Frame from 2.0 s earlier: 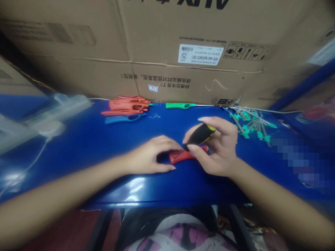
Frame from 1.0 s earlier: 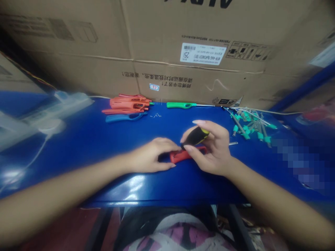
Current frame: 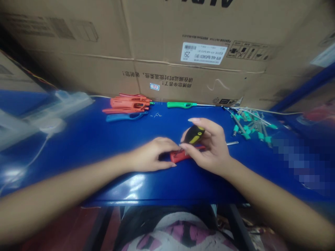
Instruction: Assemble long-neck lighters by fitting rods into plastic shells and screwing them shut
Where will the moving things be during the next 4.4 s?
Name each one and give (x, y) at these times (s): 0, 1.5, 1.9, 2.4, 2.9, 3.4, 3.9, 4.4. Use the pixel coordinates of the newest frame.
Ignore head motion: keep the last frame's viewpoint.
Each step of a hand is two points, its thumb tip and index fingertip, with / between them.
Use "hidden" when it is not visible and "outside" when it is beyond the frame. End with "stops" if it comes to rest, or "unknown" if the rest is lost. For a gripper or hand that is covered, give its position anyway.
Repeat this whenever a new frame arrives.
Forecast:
black and yellow screwdriver: (192, 137) (196, 129) (195, 132) (201, 138) (198, 137) (193, 139) (195, 135) (199, 138)
left hand: (176, 167)/(184, 154) (183, 162)/(191, 151) (184, 162)/(191, 154) (184, 163)/(189, 156) stops
right hand: (183, 149)/(193, 120) (199, 128)/(187, 111) (200, 129)/(185, 113) (195, 140)/(191, 129) (197, 140)/(189, 118) (204, 141)/(185, 128) (198, 136)/(186, 123) (189, 146)/(187, 131)

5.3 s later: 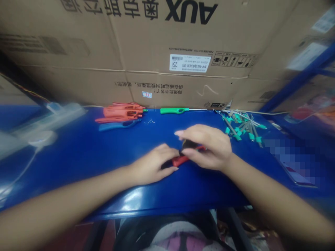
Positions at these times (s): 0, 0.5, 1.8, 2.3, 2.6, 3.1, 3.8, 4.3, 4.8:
black and yellow screwdriver: (187, 146) (186, 144) (183, 142) (183, 142) (184, 142) (181, 141) (181, 147) (182, 144) (182, 145)
right hand: (183, 150)/(176, 139) (192, 143)/(176, 132) (184, 144)/(172, 130) (188, 142)/(169, 127) (185, 145)/(172, 128) (187, 140)/(171, 127) (184, 148)/(167, 140) (177, 150)/(170, 138) (175, 152)/(171, 138)

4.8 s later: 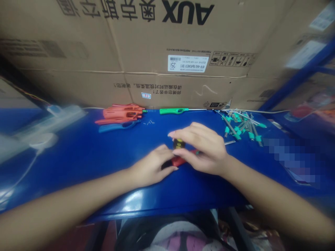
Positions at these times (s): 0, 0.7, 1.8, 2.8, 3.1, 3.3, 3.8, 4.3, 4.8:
black and yellow screwdriver: (178, 145) (213, 115) (221, 135) hidden hidden hidden (225, 135) stops
red long-neck lighter: (193, 154) (195, 153) (180, 108) stops
red plastic lighter shell half: hidden hidden hidden hidden hidden hidden (161, 152) (174, 147) (173, 145)
red plastic lighter shell half: hidden hidden hidden hidden hidden hidden (163, 150) (175, 144) (181, 135)
left hand: (176, 168)/(181, 162) (174, 159)/(179, 149) (167, 107)/(169, 108) (133, 123)/(134, 118) (128, 122)/(123, 120) (126, 121)/(120, 126) (171, 160)/(167, 159) (164, 147)/(166, 136) (163, 147)/(166, 138)
right hand: (174, 152)/(170, 139) (206, 118)/(203, 111) (217, 140)/(214, 137) (198, 140)/(201, 142) (194, 143)/(198, 145) (194, 143)/(198, 145) (178, 158)/(170, 152) (185, 155)/(190, 153) (196, 132)/(196, 133)

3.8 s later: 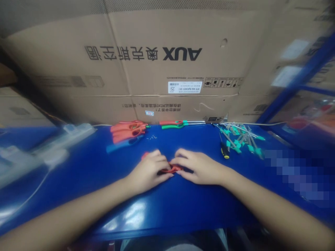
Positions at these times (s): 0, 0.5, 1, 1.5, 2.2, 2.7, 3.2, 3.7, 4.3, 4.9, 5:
red plastic lighter shell half: (163, 166) (175, 162) (174, 159) (172, 157) (171, 158) (172, 158) (169, 157) (163, 156) stops
red plastic lighter shell half: (165, 165) (176, 159) (182, 150) (177, 175) (177, 173) (177, 170) (177, 170) (164, 172) stops
metal lighter rod with wires: hidden hidden hidden hidden hidden (229, 133) (217, 131) (197, 148) (193, 158) (188, 163) (188, 163)
left hand: (173, 174)/(170, 174) (166, 161)/(168, 151) (165, 161)/(168, 152) (166, 161)/(168, 154) (165, 170)/(172, 164) (163, 168)/(171, 165) (163, 167)/(170, 163) (164, 175)/(171, 167) (168, 171)/(173, 158) (168, 173)/(173, 162) (167, 172)/(173, 163)
right hand: (180, 172)/(172, 166) (187, 169)/(191, 167) (196, 146)/(196, 147) (187, 167)/(192, 168) (186, 166)/(187, 165) (225, 139)/(227, 138) (215, 134)/(214, 132) (188, 147)/(199, 157) (186, 160)/(185, 160) (184, 166)/(184, 164) (184, 165)/(185, 164)

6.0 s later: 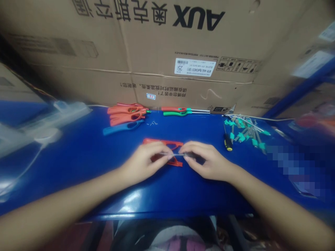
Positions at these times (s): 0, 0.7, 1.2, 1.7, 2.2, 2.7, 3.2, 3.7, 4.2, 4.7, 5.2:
metal lighter rod with wires: (188, 155) (188, 154) (188, 155) (188, 155) (188, 155) (188, 155) (187, 156) (187, 150) (187, 148) (188, 152) (188, 154)
left hand: (171, 157)/(173, 158) (168, 155)/(169, 157) (169, 156)/(170, 158) (168, 156)/(169, 157) (165, 154)/(168, 154) (165, 154)/(169, 154) (168, 158)/(172, 157) (171, 162)/(175, 149) (167, 155)/(173, 146) (164, 149)/(169, 145) (164, 150)/(167, 148)
right hand: (187, 159)/(181, 156) (187, 158)/(183, 155) (188, 158)/(183, 156) (187, 158)/(183, 156) (188, 158)/(183, 155) (189, 157)/(184, 155) (187, 159)/(182, 156) (187, 154)/(181, 150) (189, 151)/(181, 150) (186, 157)/(182, 152) (185, 155)/(183, 158)

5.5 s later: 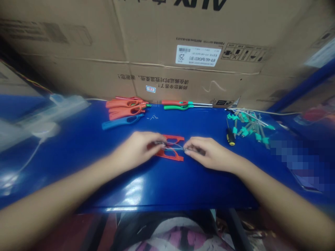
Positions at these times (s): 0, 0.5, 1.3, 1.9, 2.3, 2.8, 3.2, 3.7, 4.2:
metal lighter rod with wires: (189, 149) (188, 149) (187, 149) (186, 156) (187, 157) (187, 160) (187, 157) (188, 156) (189, 154)
left hand: (164, 146)/(168, 144) (163, 146)/(167, 145) (163, 142)/(166, 139) (161, 149)/(167, 148) (160, 149)/(164, 150) (163, 150)/(166, 152) (164, 150)/(167, 151) (165, 152)/(168, 151) (165, 151)/(167, 154)
right hand: (186, 153)/(184, 153) (187, 153)/(181, 153) (188, 152)/(181, 151) (187, 159)/(179, 160) (187, 160)/(183, 158) (187, 162)/(184, 163) (186, 159)/(184, 159) (187, 160)/(186, 159) (188, 155)/(187, 157)

